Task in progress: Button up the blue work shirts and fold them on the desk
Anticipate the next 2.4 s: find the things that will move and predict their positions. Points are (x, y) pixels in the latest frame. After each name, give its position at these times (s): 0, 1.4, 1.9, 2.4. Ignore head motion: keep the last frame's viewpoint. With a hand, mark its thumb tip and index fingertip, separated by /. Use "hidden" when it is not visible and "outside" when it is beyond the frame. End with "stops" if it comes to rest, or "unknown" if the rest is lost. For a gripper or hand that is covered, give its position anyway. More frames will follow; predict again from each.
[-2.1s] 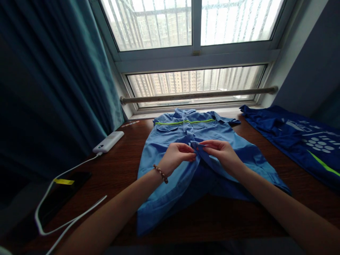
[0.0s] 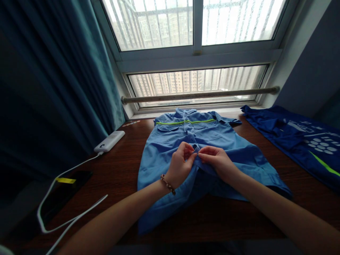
light blue work shirt with neon stripe: (198, 159) (198, 165) (201, 172) (205, 181)
left hand: (198, 154)/(194, 151) (105, 232)/(112, 210) unknown
right hand: (199, 155)/(200, 155) (319, 194)/(310, 174) unknown

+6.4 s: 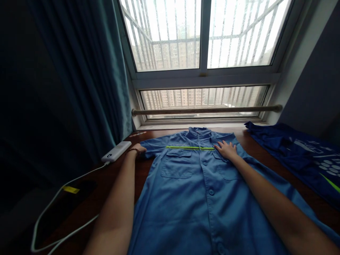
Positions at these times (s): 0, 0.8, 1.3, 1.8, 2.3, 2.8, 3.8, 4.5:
light blue work shirt with neon stripe: (208, 181) (208, 180) (205, 178) (207, 164) (214, 173) (218, 183) (217, 186) (217, 188)
right hand: (214, 146)/(218, 142) (212, 148)/(212, 143) (228, 135)/(233, 135) (233, 108)/(234, 108) (272, 165)/(263, 149) (299, 188)/(279, 164) (239, 226)/(225, 205) (260, 237)/(263, 239)

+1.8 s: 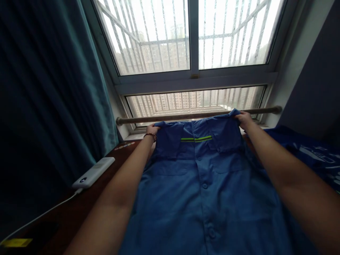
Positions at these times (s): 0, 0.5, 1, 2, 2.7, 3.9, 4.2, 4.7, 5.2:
light blue work shirt with neon stripe: (204, 181) (214, 208) (221, 236) (221, 249) outside outside outside outside outside
left hand: (163, 127)/(160, 125) (154, 198)/(158, 183) (132, 220)/(138, 204) outside outside outside outside outside outside
right hand: (231, 114)/(232, 114) (289, 195)/(273, 170) (338, 243)/(298, 195) outside outside outside outside outside outside

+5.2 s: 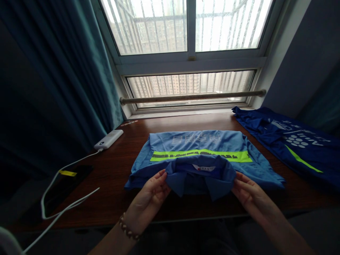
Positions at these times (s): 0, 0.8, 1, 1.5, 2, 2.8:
left hand: (167, 175)/(168, 170) (174, 179)/(174, 164) (166, 178)/(166, 164) (137, 175)/(134, 169) (147, 152)/(141, 154) (154, 134)/(152, 138)
right hand: (235, 178)/(233, 173) (213, 188)/(208, 168) (230, 179)/(225, 162) (259, 168)/(263, 168) (254, 152)/(256, 156) (241, 130)/(244, 133)

